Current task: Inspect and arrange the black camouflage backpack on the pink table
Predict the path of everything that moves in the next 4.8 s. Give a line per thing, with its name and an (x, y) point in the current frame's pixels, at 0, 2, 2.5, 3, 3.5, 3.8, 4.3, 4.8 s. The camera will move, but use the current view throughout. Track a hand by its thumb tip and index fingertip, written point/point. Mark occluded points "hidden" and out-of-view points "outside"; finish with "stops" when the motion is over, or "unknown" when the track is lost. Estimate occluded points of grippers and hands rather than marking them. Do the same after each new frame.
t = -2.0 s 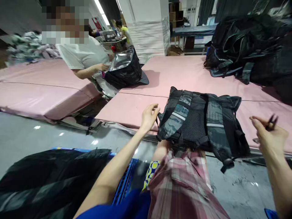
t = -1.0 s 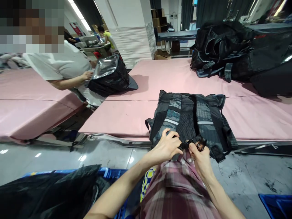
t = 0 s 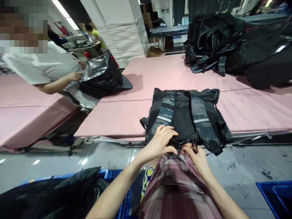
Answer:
black camouflage backpack: (185, 120) (187, 120) (183, 119) (184, 119) (183, 117) (184, 118) (186, 121) (192, 132)
small black thread snips: (194, 147) hidden (269, 108) (229, 104) (205, 122) (203, 125) (188, 122) (176, 121)
left hand: (176, 151)/(176, 138) (143, 128)/(143, 133) (112, 91)/(118, 93) unknown

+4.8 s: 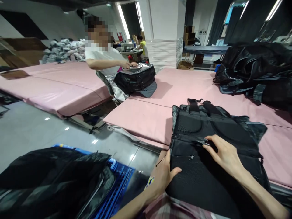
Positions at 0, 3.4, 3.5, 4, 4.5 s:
black camouflage backpack: (215, 159) (212, 154) (214, 153) (211, 151) (217, 155)
small black thread snips: (205, 143) (234, 129) (229, 129) (217, 124) (255, 135)
left hand: (177, 168)/(172, 148) (171, 177)/(167, 160) (171, 177)/(167, 159) (168, 164)/(168, 156) (183, 137)/(184, 139)
right hand: (206, 145)/(206, 140) (239, 130)/(237, 130) (234, 128)/(231, 128) (221, 125)/(220, 125) (251, 134)/(249, 132)

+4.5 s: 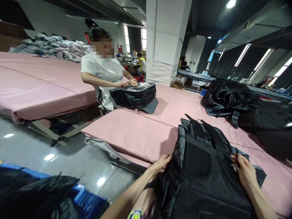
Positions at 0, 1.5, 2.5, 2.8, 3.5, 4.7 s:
black camouflage backpack: (208, 176) (226, 174) (225, 175) (226, 181) stops
small black thread snips: (237, 157) hidden (239, 156) (234, 154) (237, 150) (235, 153)
left hand: (175, 156)/(176, 158) (254, 199)/(250, 194) (260, 207)/(255, 197) (225, 142)/(222, 140) (224, 139)/(221, 141) (223, 139)/(220, 141)

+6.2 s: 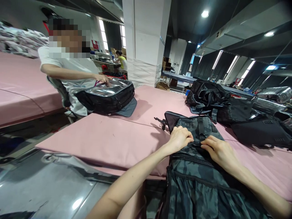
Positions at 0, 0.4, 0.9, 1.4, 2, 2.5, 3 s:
black camouflage backpack: (201, 170) (202, 167) (203, 166) (206, 167) (208, 165) (205, 164) (205, 165)
small black thread snips: (198, 145) (196, 140) (197, 141) (206, 125) (208, 118) (206, 119) (209, 120)
left hand: (192, 139)/(191, 140) (191, 136)/(190, 138) (187, 130)/(188, 135) unknown
right hand: (203, 143)/(201, 145) (201, 140)/(200, 139) (201, 139)/(200, 140) (212, 127)/(211, 125) (211, 119)/(210, 120) (211, 120)/(211, 120) (214, 120)/(213, 120)

